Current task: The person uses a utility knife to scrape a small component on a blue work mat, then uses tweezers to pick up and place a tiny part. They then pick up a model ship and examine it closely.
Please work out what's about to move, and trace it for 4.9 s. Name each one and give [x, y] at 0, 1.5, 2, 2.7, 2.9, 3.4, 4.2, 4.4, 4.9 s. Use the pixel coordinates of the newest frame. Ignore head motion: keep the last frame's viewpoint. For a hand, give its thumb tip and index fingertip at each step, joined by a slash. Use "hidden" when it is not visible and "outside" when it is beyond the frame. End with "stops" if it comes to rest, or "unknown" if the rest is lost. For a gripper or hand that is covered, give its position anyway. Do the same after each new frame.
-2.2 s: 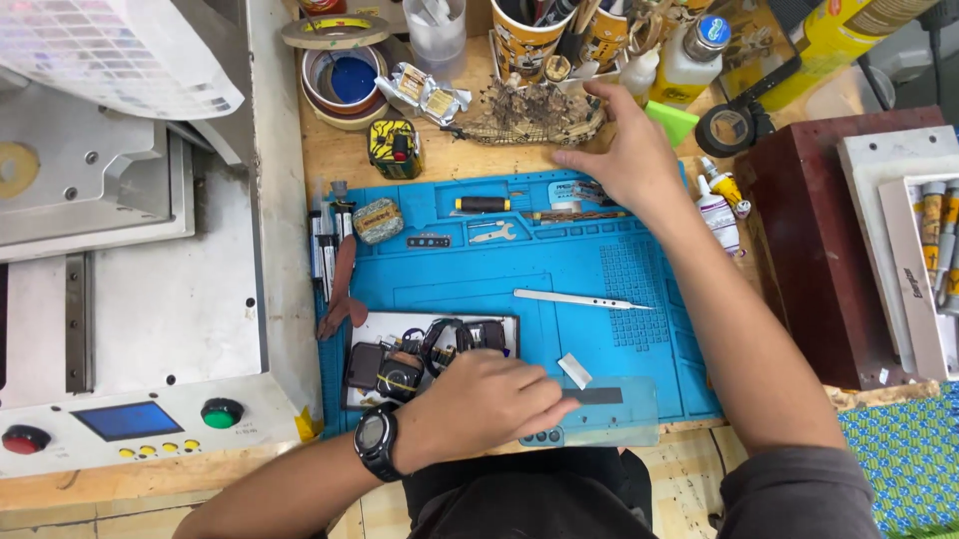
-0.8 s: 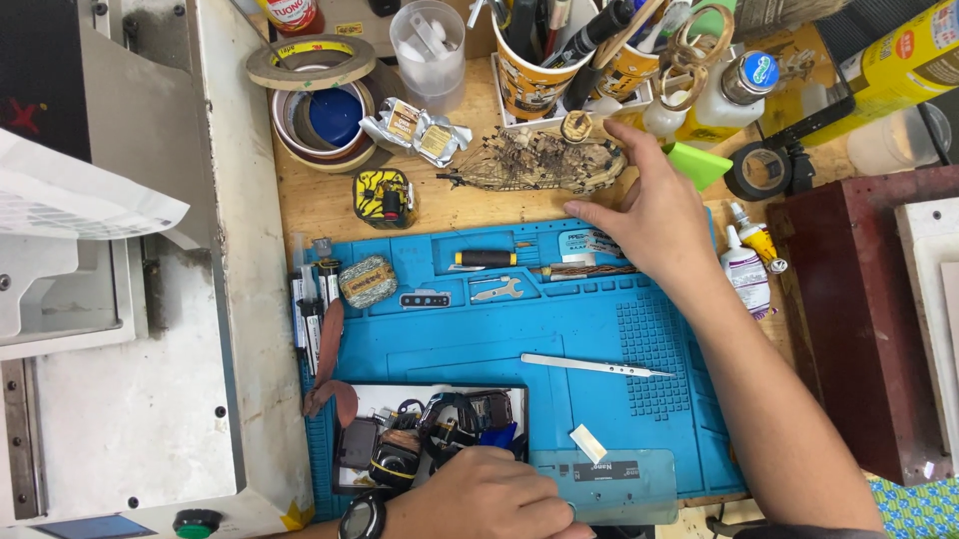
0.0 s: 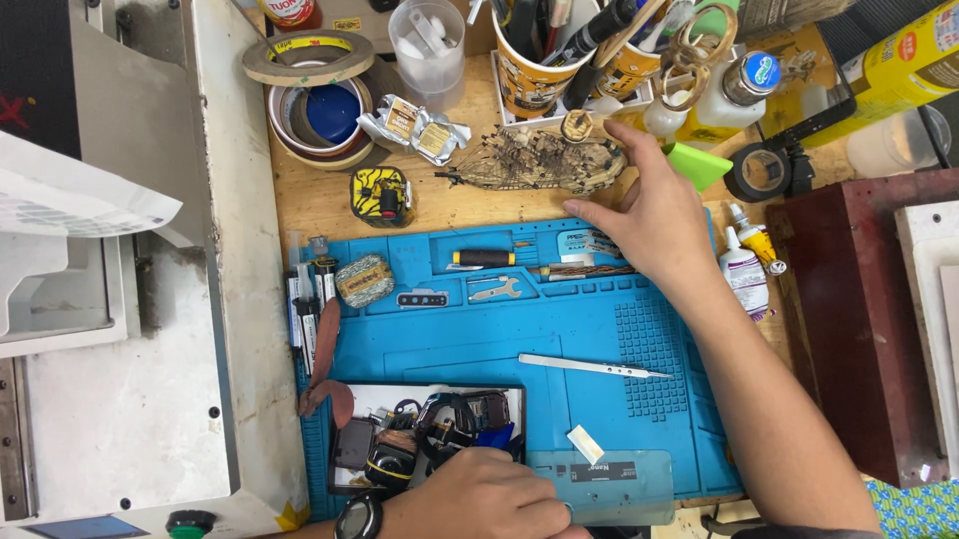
left hand: [584, 533]/[538, 527] [587, 528]/[537, 522] [587, 528]/[535, 522] [584, 529]/[535, 522] [583, 527]/[532, 522] [582, 534]/[532, 527] outside outside outside
right hand: [569, 205]/[611, 126] [570, 204]/[610, 127] [570, 203]/[611, 127] [566, 203]/[609, 130] [565, 203]/[608, 129] [563, 207]/[606, 133] [560, 213]/[605, 141] [558, 211]/[602, 145] [560, 211]/[599, 147]

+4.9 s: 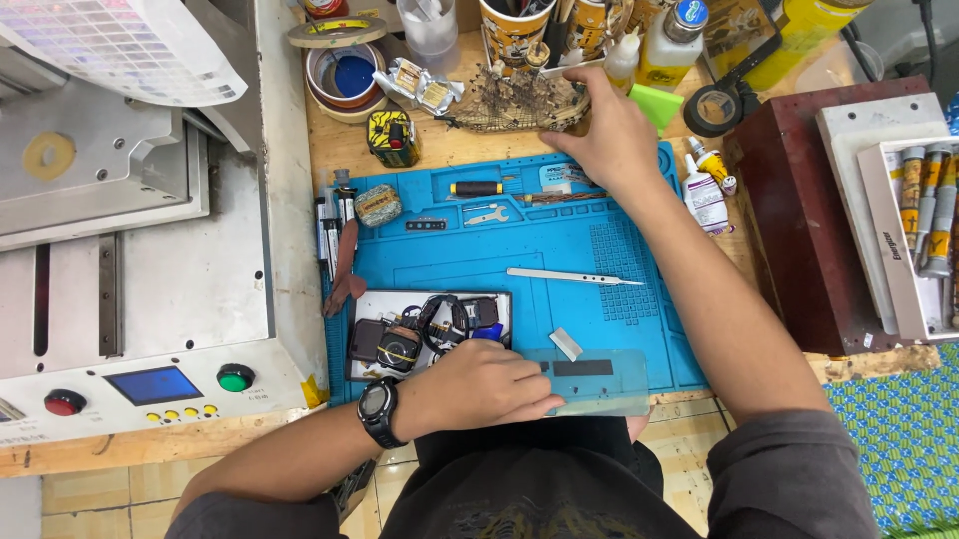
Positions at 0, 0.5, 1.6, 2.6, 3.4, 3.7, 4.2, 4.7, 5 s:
wooden model ship: [518, 103] [518, 103] [521, 101] [524, 96] [476, 283] [488, 285] [500, 298] [499, 326] [499, 325]
left hand: [560, 400]/[521, 394] [560, 400]/[523, 394] [558, 402]/[517, 397] [543, 374]/[509, 382] [510, 328]/[502, 291] [515, 328]/[518, 306] [514, 343]/[525, 329] [484, 326]/[509, 294] [508, 333]/[508, 294]
right hand: [541, 136]/[569, 79] [540, 135]/[567, 79] [543, 131]/[567, 76] [550, 131]/[572, 68] [520, 327]/[536, 245] [520, 321]/[544, 257] [590, 331]/[629, 301] [565, 345]/[585, 343] [565, 340]/[585, 342]

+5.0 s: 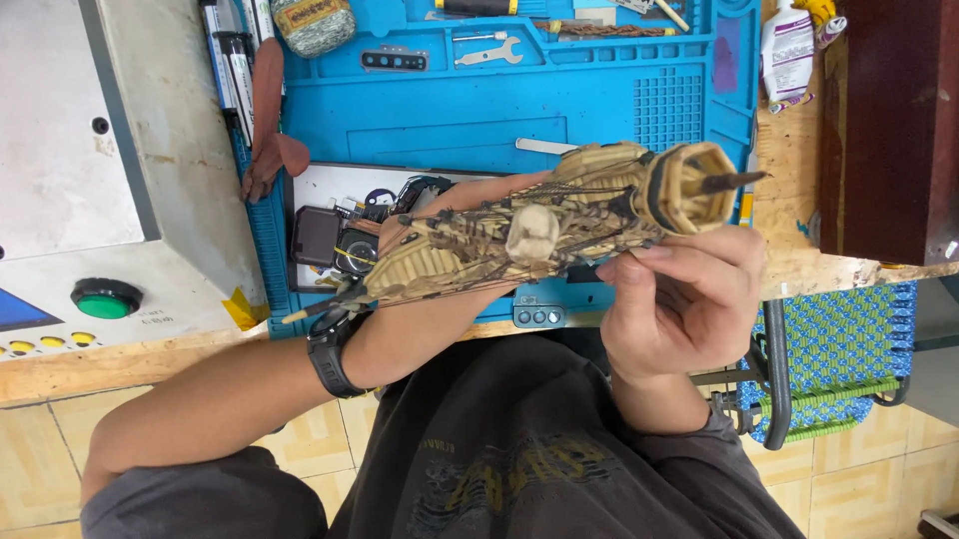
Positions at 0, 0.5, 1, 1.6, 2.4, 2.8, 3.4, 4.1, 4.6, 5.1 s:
wooden model ship: [521, 229] [522, 229] [526, 226] [524, 224] [518, 212] [511, 193] [523, 179] [553, 222] [533, 213] [504, 233]
left hand: [539, 243]/[540, 182] [439, 241]/[530, 177] [515, 232]/[536, 173] [530, 241]/[535, 168] [524, 229]/[528, 164] [533, 255]/[537, 226] [558, 247]/[550, 248] [587, 299]/[582, 286] [571, 278]/[575, 269] [420, 225]/[547, 268]
right hand: [629, 257]/[654, 259] [628, 252]/[652, 257] [624, 250]/[648, 254] [623, 243]/[645, 251] [629, 237]/[642, 239] [805, 282]/[832, 323] [510, 492]/[508, 484] [332, 430]/[325, 424] [508, 521]/[486, 525] [738, 326]/[747, 318]

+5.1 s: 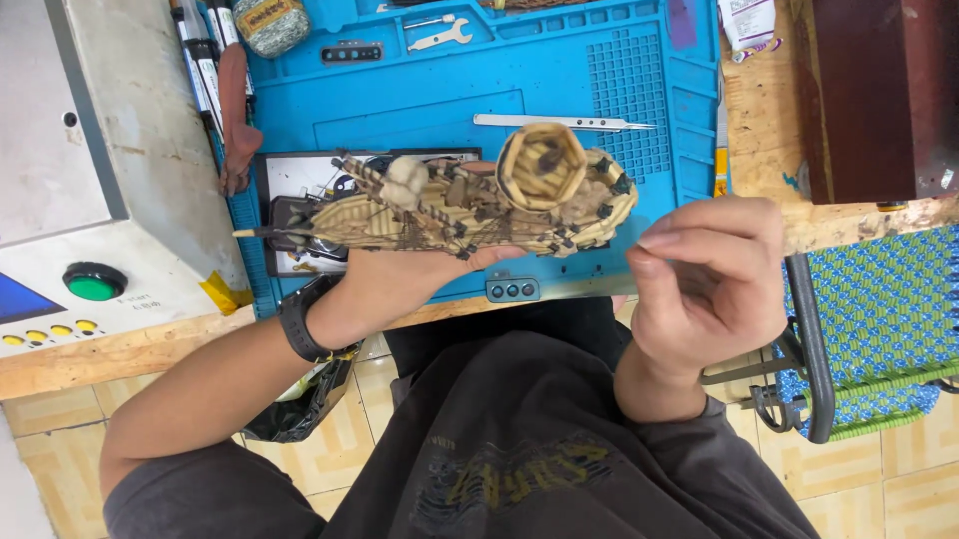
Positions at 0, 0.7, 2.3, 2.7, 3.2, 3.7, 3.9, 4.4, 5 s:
wooden model ship: [465, 210] [466, 226] [471, 209] [433, 171] [432, 186] [449, 208] [467, 200] [481, 231] [499, 222]
silver metal tweezers: [560, 121] [560, 121] [560, 121] [560, 121] [560, 121] [560, 121] [560, 121] [633, 198] [705, 274]
left hand: [386, 209]/[507, 240] [500, 251]/[507, 174] [446, 199]/[501, 170] [480, 220]/[464, 240] [478, 229]/[436, 259] [483, 267]/[497, 251] [503, 258]/[516, 247] [501, 284]/[499, 291] [518, 287]/[515, 292]
right hand: [637, 249]/[655, 245] [618, 248]/[636, 248] [610, 256]/[627, 263] [362, 431]/[374, 416] [390, 426]/[369, 431] [642, 292]/[631, 282] [623, 141]/[624, 99] unknown

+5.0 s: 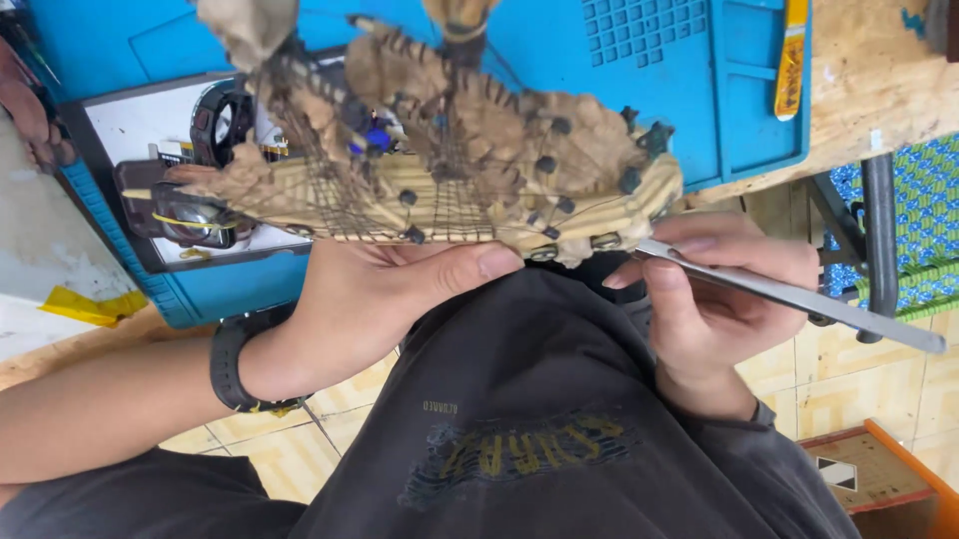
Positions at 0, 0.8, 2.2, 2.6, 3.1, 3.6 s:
silver metal tweezers: [787, 295] [754, 292] [768, 286] [767, 270] stops
left hand: [482, 276]/[482, 277] [507, 261]/[516, 252] [508, 264]/[388, 306] [510, 263]/[383, 307] [510, 264]/[395, 307] [505, 260]/[479, 275]
right hand: [660, 258]/[708, 250] [623, 241]/[676, 237] [638, 251]/[675, 235] [641, 249]/[669, 229] [637, 244]/[672, 230] [635, 246]/[675, 224]

